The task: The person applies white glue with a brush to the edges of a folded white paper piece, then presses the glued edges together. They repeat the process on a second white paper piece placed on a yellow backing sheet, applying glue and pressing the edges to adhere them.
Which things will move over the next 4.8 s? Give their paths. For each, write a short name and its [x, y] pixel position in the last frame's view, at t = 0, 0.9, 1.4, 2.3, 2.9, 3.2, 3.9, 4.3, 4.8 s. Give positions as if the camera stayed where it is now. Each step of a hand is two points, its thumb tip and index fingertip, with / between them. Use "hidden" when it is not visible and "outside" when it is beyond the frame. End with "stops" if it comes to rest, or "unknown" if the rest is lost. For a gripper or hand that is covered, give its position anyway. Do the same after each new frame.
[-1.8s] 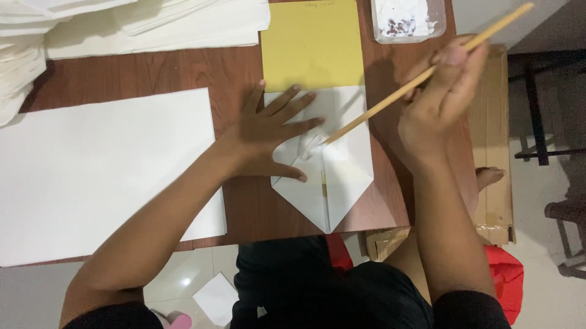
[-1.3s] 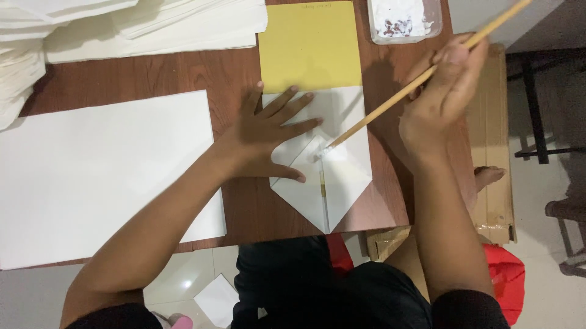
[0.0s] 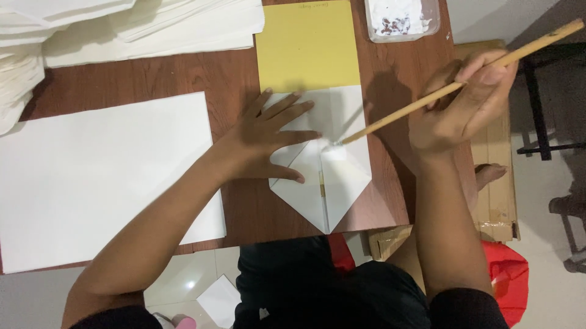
long wooden glue brush: [456, 85] [454, 89] [459, 92] [432, 83] [415, 86] [446, 82] [495, 64] [421, 73] [479, 35]
left hand: [301, 181]/[317, 137] [301, 181]/[317, 137] [301, 181]/[317, 137] [298, 187]/[318, 136] [298, 188]/[317, 137] [299, 187]/[318, 137] [300, 179]/[315, 133] [299, 177]/[312, 129] [298, 173]/[300, 148]
right hand: [494, 74]/[459, 74] [494, 82]/[458, 77] [502, 89]/[466, 76] [472, 65]/[443, 70] [450, 55]/[428, 66] [492, 55]/[467, 64] [557, 53]/[522, 50] [467, 35]/[439, 51] [535, 48]/[521, 36]

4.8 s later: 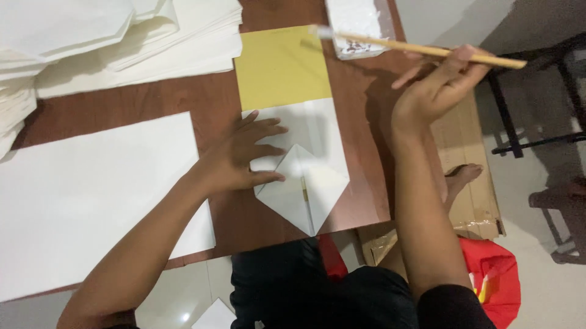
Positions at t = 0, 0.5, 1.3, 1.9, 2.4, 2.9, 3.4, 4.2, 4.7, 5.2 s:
long wooden glue brush: [418, 48] [414, 31] [397, 44] stops
left hand: [281, 179]/[282, 157] [282, 183]/[269, 173] [272, 175]/[271, 170] [272, 173]/[271, 171] [271, 176]/[271, 176] [269, 181]/[268, 177] [270, 181]/[268, 177] [293, 186]/[275, 179] [295, 191]/[279, 176] [298, 200]/[279, 178]
right hand: [463, 57]/[454, 48] [444, 46]/[442, 40] [404, 59]/[399, 62] [310, 172]/[308, 161] [314, 171]/[308, 163] [317, 175]/[314, 175] [314, 182]/[313, 182] [313, 175]/[325, 185] [306, 181]/[322, 178] [304, 196]/[318, 178]

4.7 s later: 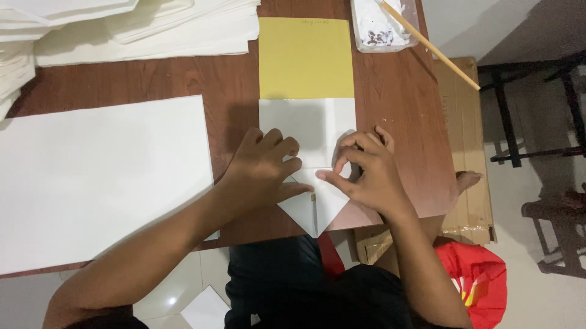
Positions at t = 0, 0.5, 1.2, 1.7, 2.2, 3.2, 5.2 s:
folded white paper piece: [309, 162] [307, 161] [306, 161] [304, 160] [305, 159] [309, 131] [309, 131]
left hand: [307, 184]/[291, 168] [309, 193]/[291, 170] [301, 183]/[295, 173] [292, 170]/[287, 161] [291, 171]/[289, 156] [289, 215]/[296, 177] [290, 169]/[294, 145]
right hand: [320, 174]/[336, 173] [316, 190]/[333, 173] [329, 170]/[339, 158] [334, 165]/[336, 154] [320, 180]/[332, 153] [440, 78]/[446, 76] unknown

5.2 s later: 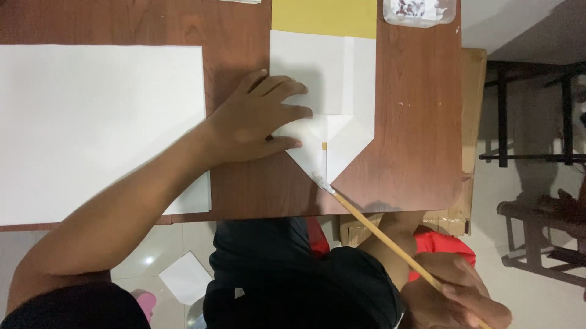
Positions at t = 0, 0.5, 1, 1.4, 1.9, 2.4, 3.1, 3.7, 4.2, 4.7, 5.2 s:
long wooden glue brush: hidden hidden [408, 264] [429, 239] [500, 23] [529, 107] [402, 261] [399, 263] [413, 258] [416, 271] hidden
left hand: [299, 142]/[305, 116] [301, 140]/[304, 115] [299, 141]/[304, 114] [297, 145]/[304, 114] [290, 157]/[304, 116] [290, 149]/[304, 117] [291, 145]/[303, 117] stops

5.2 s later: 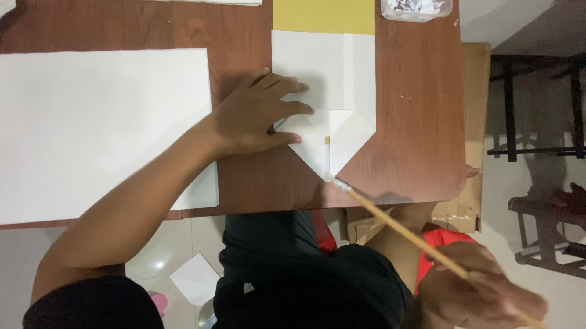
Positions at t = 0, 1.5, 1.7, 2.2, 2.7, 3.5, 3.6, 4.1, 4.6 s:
long wooden glue brush: hidden [421, 264] [422, 254] [417, 250] [424, 248] [432, 246] [433, 254] [449, 262] [495, 5]

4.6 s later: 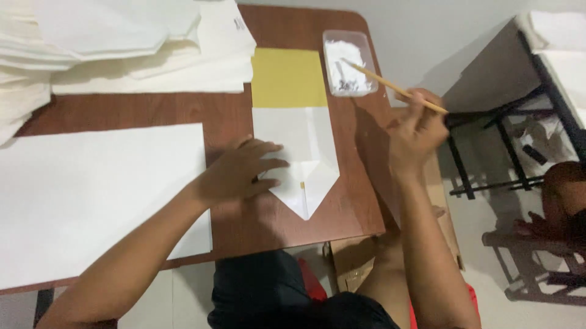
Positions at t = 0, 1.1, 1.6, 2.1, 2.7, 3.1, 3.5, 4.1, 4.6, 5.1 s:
long wooden glue brush: [394, 87] [363, 92] stops
left hand: [281, 183]/[286, 166] [290, 196]/[302, 182] [294, 196]/[299, 186] [294, 204]/[301, 185] [293, 192]/[300, 185] [292, 190]/[299, 184] [294, 191]/[298, 184] [292, 188]/[298, 184] [293, 191]/[300, 185] [294, 193]/[298, 185]
right hand: [424, 96]/[413, 97] [362, 150]/[360, 152] [312, 217]/[317, 218] [311, 219]/[316, 219] [308, 212]/[312, 208] [310, 217]/[314, 216] [310, 205]/[312, 200] [308, 216]/[310, 205] [314, 203]/[307, 201] [307, 198]/[305, 199]

